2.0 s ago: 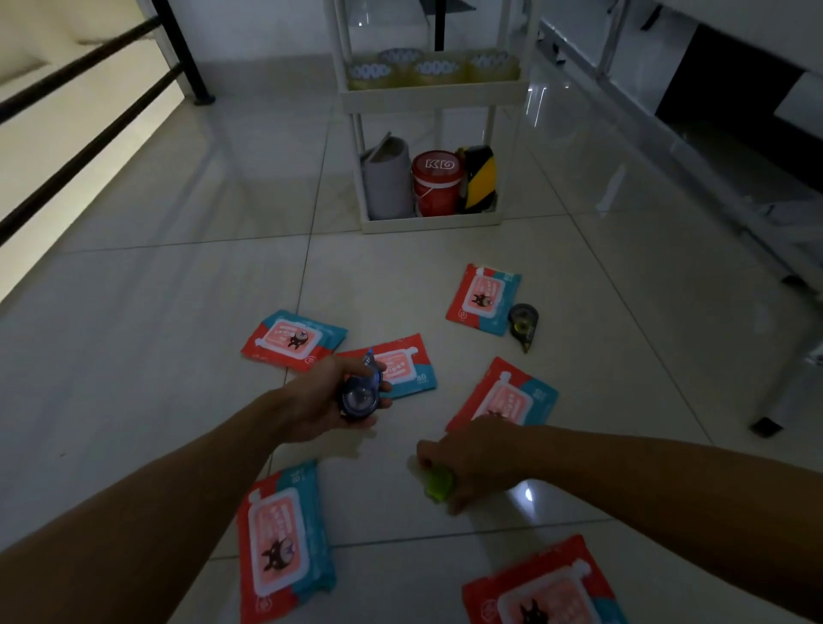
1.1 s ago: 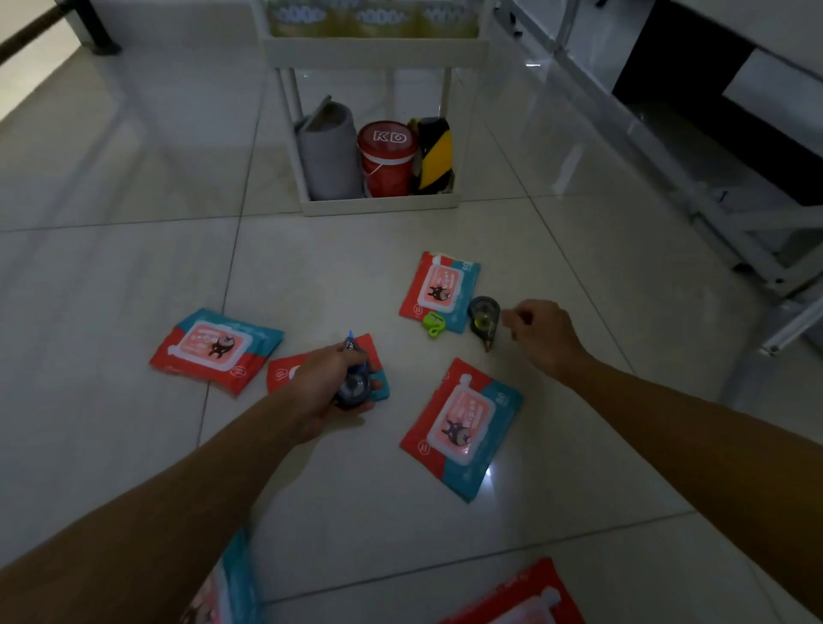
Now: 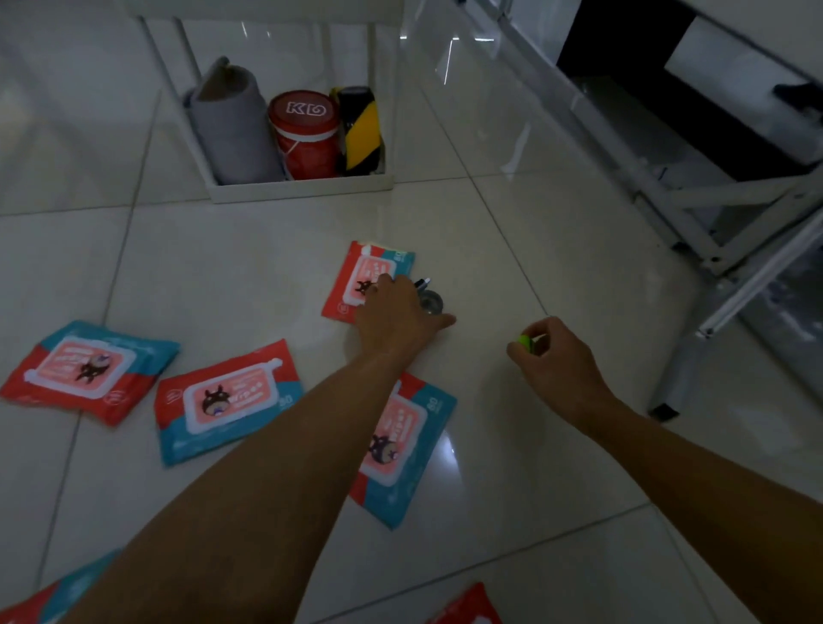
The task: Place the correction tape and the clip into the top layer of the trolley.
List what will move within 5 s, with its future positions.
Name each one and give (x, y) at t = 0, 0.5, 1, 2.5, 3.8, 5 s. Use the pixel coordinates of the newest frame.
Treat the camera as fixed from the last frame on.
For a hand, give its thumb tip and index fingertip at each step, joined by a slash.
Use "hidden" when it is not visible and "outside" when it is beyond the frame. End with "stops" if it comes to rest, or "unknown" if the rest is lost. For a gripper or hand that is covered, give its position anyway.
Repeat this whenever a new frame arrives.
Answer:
blue correction tape: (420, 286) (388, 293) outside hidden hidden hidden
black and yellow correction tape: (431, 304) (425, 283) outside hidden hidden hidden
green clip: (523, 342) (516, 308) hidden hidden hidden hidden
left hand: (453, 313)/(406, 290) (444, 299)/(426, 288) unknown
right hand: (509, 344)/(522, 338) (520, 306)/(500, 295) outside unknown

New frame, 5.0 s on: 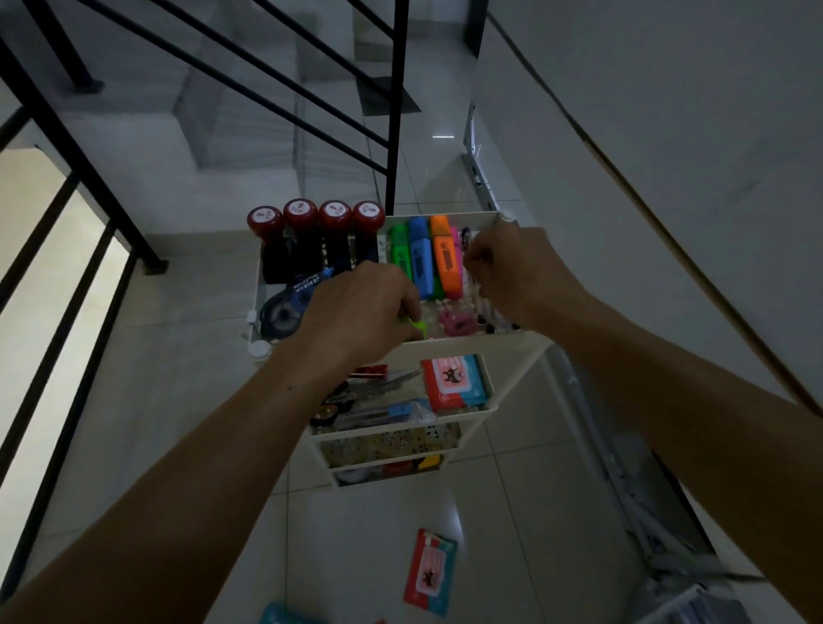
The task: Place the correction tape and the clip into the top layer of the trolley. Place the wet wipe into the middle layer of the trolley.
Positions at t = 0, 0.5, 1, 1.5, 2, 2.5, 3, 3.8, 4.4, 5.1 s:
green clip: (419, 325) (416, 310) (431, 344) hidden hidden hidden hidden hidden hidden hidden
pink clip: (457, 318) (444, 313) (467, 341) hidden hidden hidden hidden hidden hidden hidden
left hand: (425, 324)/(423, 305) (431, 305)/(427, 285) (450, 399)/(450, 394) outside outside outside outside outside outside outside
right hand: (468, 259)/(461, 264) (447, 303)/(437, 292) (525, 361)/(520, 360) outside outside outside outside outside outside outside

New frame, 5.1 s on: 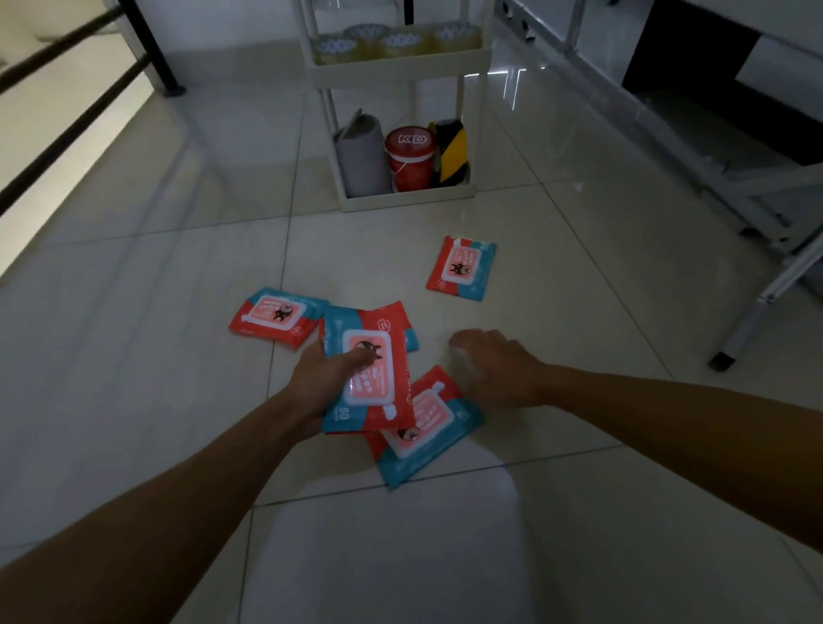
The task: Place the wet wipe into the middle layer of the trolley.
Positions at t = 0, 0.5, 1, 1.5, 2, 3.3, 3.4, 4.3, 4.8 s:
red and teal wet wipe pack: (401, 324) (401, 324) (401, 324) (368, 342) (383, 334) (341, 372) (343, 374) (325, 391) (241, 382)
red and teal wet wipe pack: (462, 268) (462, 268) (462, 268) (462, 268) (462, 268) (443, 306) (446, 313) (409, 347) (307, 359)
red and teal wet wipe pack: (424, 425) (437, 392) (339, 351) (292, 391) (304, 381) hidden hidden hidden hidden
red and teal wet wipe pack: (366, 368) (312, 369) hidden hidden hidden hidden hidden hidden hidden
left hand: (375, 354)/(368, 343) (316, 351)/(303, 343) (331, 316)/(337, 320) (292, 369)/(282, 365) (305, 356)/(293, 353) (343, 353)/(333, 349) (345, 353)/(334, 348) (329, 364)/(317, 357) (258, 338)/(277, 347)
right hand: (456, 386)/(446, 345) (443, 383)/(443, 389) (343, 350)/(353, 332) (382, 366)/(370, 309) (379, 327)/(385, 315) (445, 300)/(456, 289) (450, 315)/(457, 286) (424, 329)/(419, 314) (320, 343)/(320, 327)

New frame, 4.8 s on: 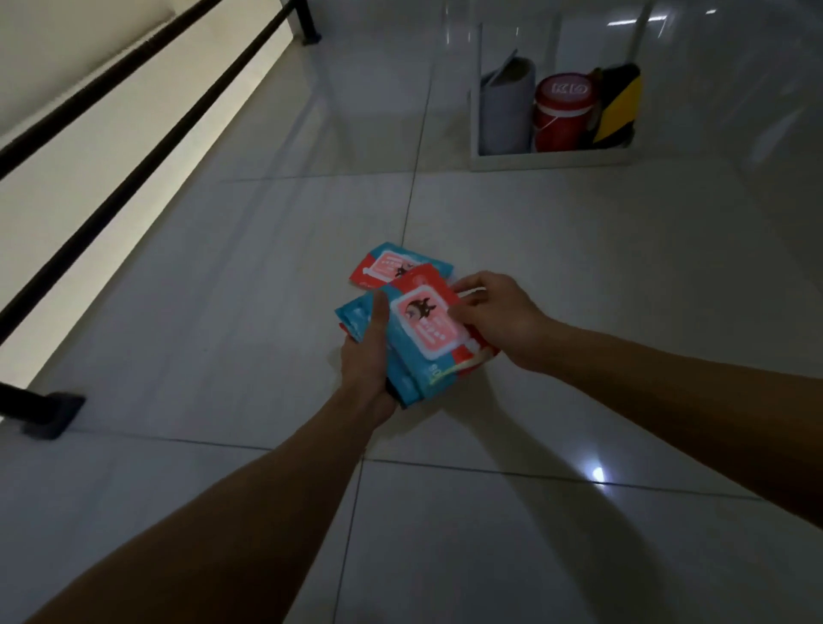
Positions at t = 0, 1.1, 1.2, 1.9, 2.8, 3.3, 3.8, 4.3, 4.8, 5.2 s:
red and teal wet wipe pack: (392, 265) (467, 317) (489, 309) (529, 352) (555, 302) (613, 280) (620, 171) outside outside outside
red and teal wet wipe pack: (431, 324) (352, 357) (354, 356) hidden hidden hidden hidden hidden hidden hidden
left hand: (394, 295)/(403, 307) (361, 342)/(345, 334) (365, 337)/(347, 328) (459, 251)/(521, 298) (561, 259)/(558, 284) (627, 250)/(618, 259) (622, 158)/(596, 168) outside outside outside
right hand: (451, 310)/(451, 292) (483, 331)/(486, 290) (503, 302)/(505, 264) (502, 266)/(497, 252) (572, 261)/(556, 284) (637, 229)/(611, 248) (732, 96)/(654, 153) outside outside outside

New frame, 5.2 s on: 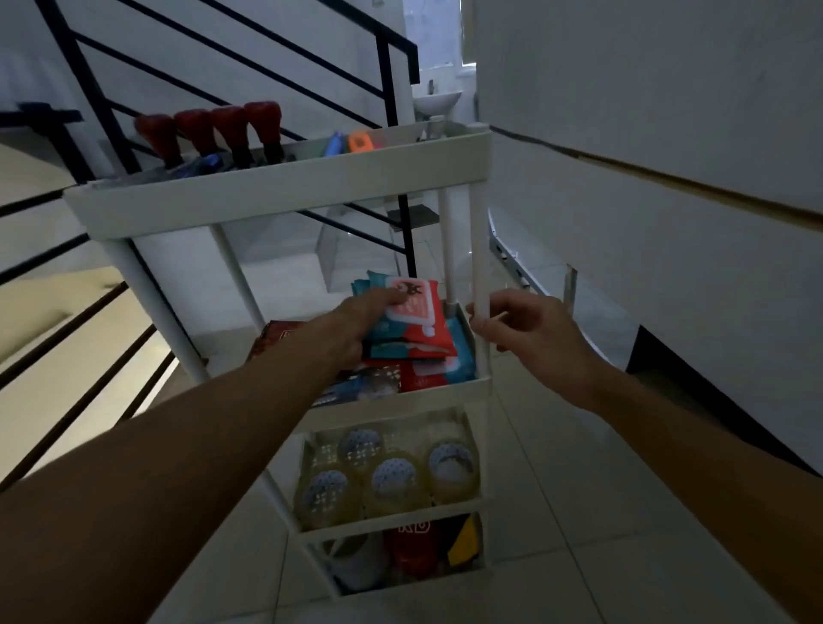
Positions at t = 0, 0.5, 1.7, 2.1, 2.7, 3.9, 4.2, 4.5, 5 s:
red and teal wet wipe pack: (409, 313) (434, 324) stops
white tiered trolley: (360, 373) (360, 373) (360, 373) (360, 373) (355, 390) (372, 386) (373, 426) (371, 472) (389, 488)
left hand: (414, 299)/(407, 312) (434, 309)/(423, 325) (398, 294)/(380, 285) (218, 336)/(136, 339) (211, 317)/(192, 363) (289, 452)/(285, 484) (295, 461)/(280, 497) (293, 482)/(286, 479) (335, 533)/(321, 529)
right hand: (477, 316)/(473, 320) (482, 323)/(468, 311) (507, 294)/(485, 298) (464, 263)/(456, 287) (450, 269)/(469, 300) (468, 420)/(470, 445) (464, 426)/(476, 452) (480, 459)/(478, 453) (472, 499)/(473, 522)

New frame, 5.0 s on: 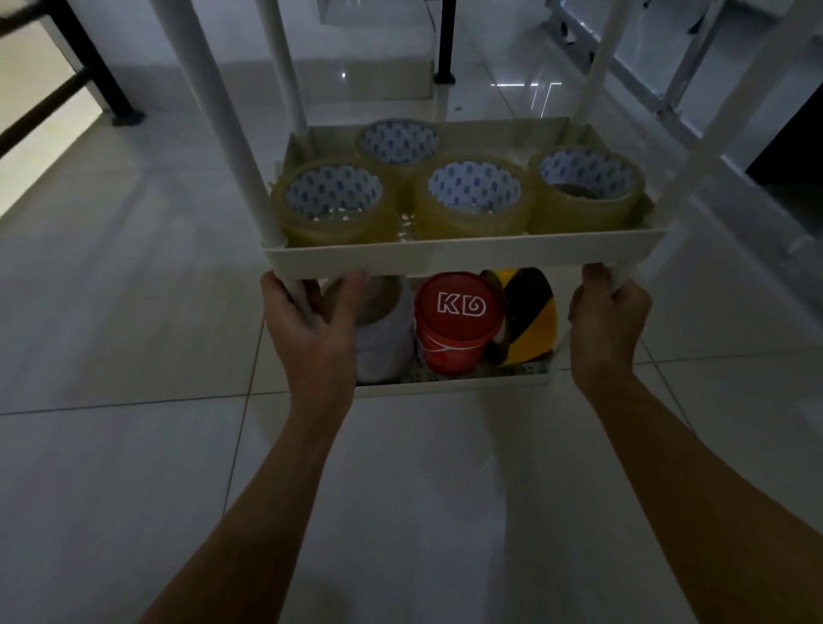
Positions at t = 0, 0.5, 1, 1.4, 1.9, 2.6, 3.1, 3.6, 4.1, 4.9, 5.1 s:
white tiered trolley: (457, 212) (459, 215) (458, 211) outside outside outside outside outside outside outside outside
left hand: (352, 271)/(324, 266) (350, 289)/(322, 310) (350, 295)/(332, 303) (272, 204)/(212, 166) unknown
right hand: (592, 256)/(587, 291) (567, 271)/(599, 288) (568, 271)/(593, 295) (655, 249)/(685, 215) unknown

